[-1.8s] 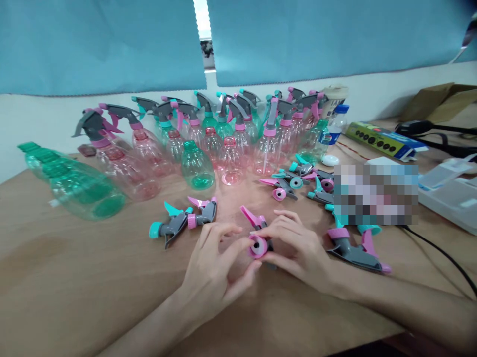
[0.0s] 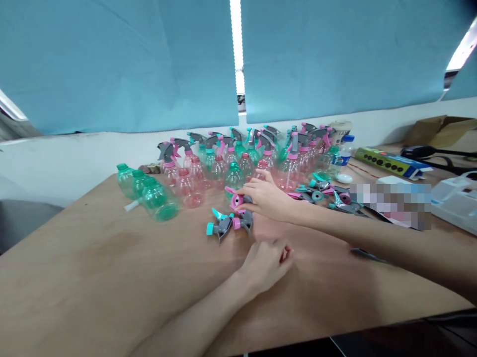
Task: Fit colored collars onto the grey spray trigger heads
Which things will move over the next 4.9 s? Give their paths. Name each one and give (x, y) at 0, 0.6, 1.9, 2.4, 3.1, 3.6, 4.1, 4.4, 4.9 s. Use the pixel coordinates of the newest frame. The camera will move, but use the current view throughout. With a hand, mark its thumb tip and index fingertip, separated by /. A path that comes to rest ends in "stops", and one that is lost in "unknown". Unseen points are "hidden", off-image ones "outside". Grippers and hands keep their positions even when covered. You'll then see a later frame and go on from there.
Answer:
grey spray head with pink collar: hidden (306, 199) (287, 222) (291, 223) stops
left hand: (288, 254)/(289, 257) (287, 250)/(287, 255) (274, 232)/(276, 232) (278, 233)/(283, 230) (277, 234)/(285, 230) (277, 232)/(287, 229) (281, 229)/(284, 229) (280, 230)/(284, 233) (282, 230)/(286, 235)
right hand: (237, 208)/(237, 198) (297, 195)/(299, 194) (284, 234)/(279, 225) (286, 236)/(283, 229) (286, 236)/(278, 227) (286, 236)/(279, 227) (285, 237)/(279, 226) stops

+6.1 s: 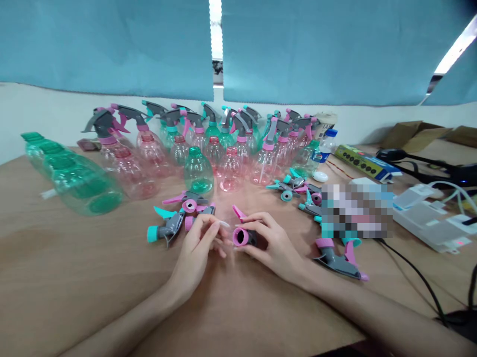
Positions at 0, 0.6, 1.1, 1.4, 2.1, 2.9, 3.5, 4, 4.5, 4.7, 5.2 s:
grey spray head with pink collar: (243, 236) (245, 233) (242, 240) (242, 240) (244, 243) (245, 246) (247, 247) (245, 248) (245, 250) (245, 252) (246, 247)
left hand: (223, 224)/(222, 230) (230, 228)/(232, 229) (237, 239)/(240, 234) (228, 237)/(234, 235) (234, 259)/(246, 252) (245, 276)/(247, 256) (241, 269)/(244, 251) (241, 263)/(249, 257) (241, 265)/(249, 251) (240, 266)/(249, 261) (235, 266)/(245, 249)
right hand: (242, 246)/(238, 233) (245, 243)/(240, 229) (242, 251)/(236, 234) (241, 254)/(237, 235) (241, 256)/(237, 242) (241, 261)/(237, 242) (242, 260)/(240, 242) (243, 259)/(240, 245) (245, 261)/(243, 246) (244, 263)/(241, 247) (244, 259)/(241, 242)

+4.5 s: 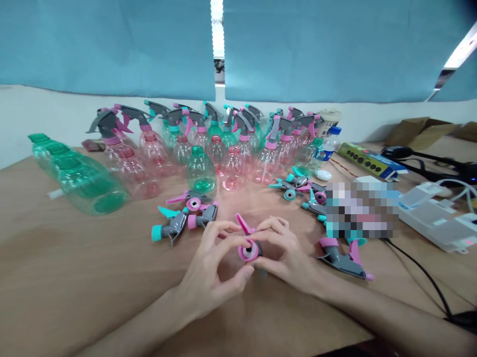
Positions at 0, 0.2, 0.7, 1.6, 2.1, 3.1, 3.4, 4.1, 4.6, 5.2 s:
grey spray head with pink collar: (249, 249) (249, 251) (249, 246) (178, 222) stops
grey spray head with teal collar: (288, 191) (288, 191) (288, 191) (288, 191) (288, 191) (279, 192) (251, 228) (254, 224) (256, 221) (257, 218)
grey spray head with pink collar: (342, 261) (342, 261) (342, 261) (342, 261) (342, 261) (342, 261) (334, 253) (316, 236) (305, 225) (302, 235)
grey spray head with teal collar: hidden hidden hidden hidden hidden (356, 227) (356, 227) (356, 227) (316, 206) (304, 211)
left hand: (245, 264)/(253, 250) (244, 265)/(253, 259) (239, 265)/(249, 248) (243, 264)/(247, 264) (241, 260)/(246, 261) (238, 243)/(240, 248) (234, 240)/(238, 242) (237, 248)/(244, 237) (257, 253)/(261, 224) (276, 264)/(279, 223)
right hand: (249, 260)/(247, 245) (247, 261)/(245, 246) (248, 257)/(245, 240) (174, 238)/(171, 219) (195, 242)/(184, 215) (282, 199)/(275, 193) (254, 237)/(248, 224) (287, 253)/(286, 214) (289, 231)/(297, 196) (281, 191)/(285, 178)

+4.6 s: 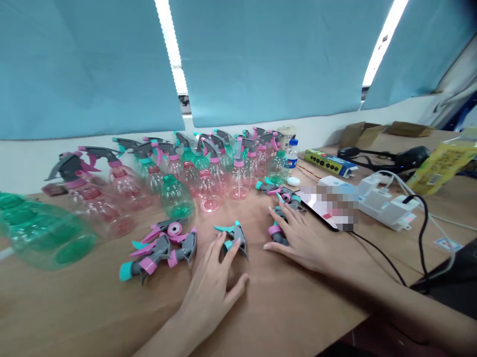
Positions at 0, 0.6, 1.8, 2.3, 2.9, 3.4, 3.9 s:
grey spray head with teal collar: (236, 239) (237, 236) (236, 227) (232, 231) (223, 242) (229, 259) (221, 258)
grey spray head with pink collar: (280, 234) (279, 244) (258, 243) (254, 246) (255, 239) (248, 237) (251, 228)
grey spray head with teal collar: (284, 215) (277, 221) (259, 217) (253, 212) stops
left hand: (240, 272)/(240, 241) (260, 280)/(256, 237) (246, 249)/(252, 229) (226, 246)/(243, 233) (217, 263)/(237, 247) (220, 277)/(232, 258) (218, 268)/(220, 257)
right hand: (268, 243)/(271, 208) (257, 205)/(261, 191) (266, 251)/(259, 215) (268, 229)/(266, 208) (249, 249)/(248, 226) (234, 244)/(231, 241) (230, 274)/(218, 251)

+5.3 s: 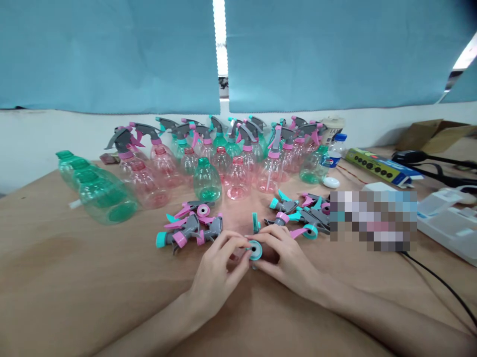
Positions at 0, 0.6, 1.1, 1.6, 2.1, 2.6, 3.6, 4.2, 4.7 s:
left hand: (247, 252)/(253, 252) (246, 254)/(257, 246) (245, 248)/(252, 243) (241, 247)/(256, 245) (243, 246)/(251, 246) (247, 250)/(256, 251) (244, 254)/(250, 257) (242, 240)/(239, 232) (238, 243)/(240, 245)
right hand: (254, 258)/(247, 242) (256, 252)/(243, 237) (254, 250)/(246, 239) (250, 253)/(246, 240) (252, 251)/(246, 240) (251, 252)/(246, 244) (256, 246)/(250, 237) stops

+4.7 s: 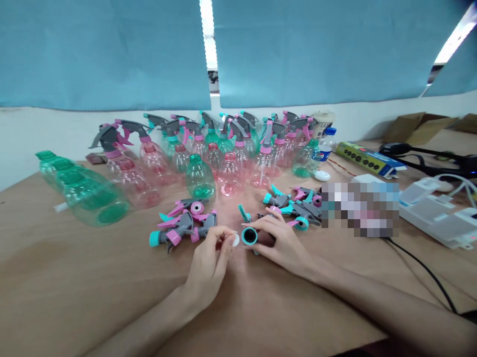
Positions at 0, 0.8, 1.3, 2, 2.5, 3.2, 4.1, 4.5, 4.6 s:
grey spray head with teal collar: (250, 236) (246, 249) (249, 244) (250, 242) (251, 241) (249, 242) (250, 240) (252, 234) (254, 228)
left hand: (231, 239)/(234, 241) (239, 243)/(238, 238) (245, 254)/(251, 252) (253, 264)/(254, 253) (252, 259)/(253, 250) (246, 256)/(250, 249) (245, 253)/(248, 247) (241, 253)/(238, 263) (247, 265)/(240, 280)
right hand: (249, 243)/(245, 234) (244, 258)/(240, 244) (248, 253)/(240, 237) (249, 249)/(240, 234) (250, 248)/(242, 236) (250, 248)/(241, 236) (249, 250)/(241, 238) (249, 243)/(244, 229) (248, 237)/(244, 223)

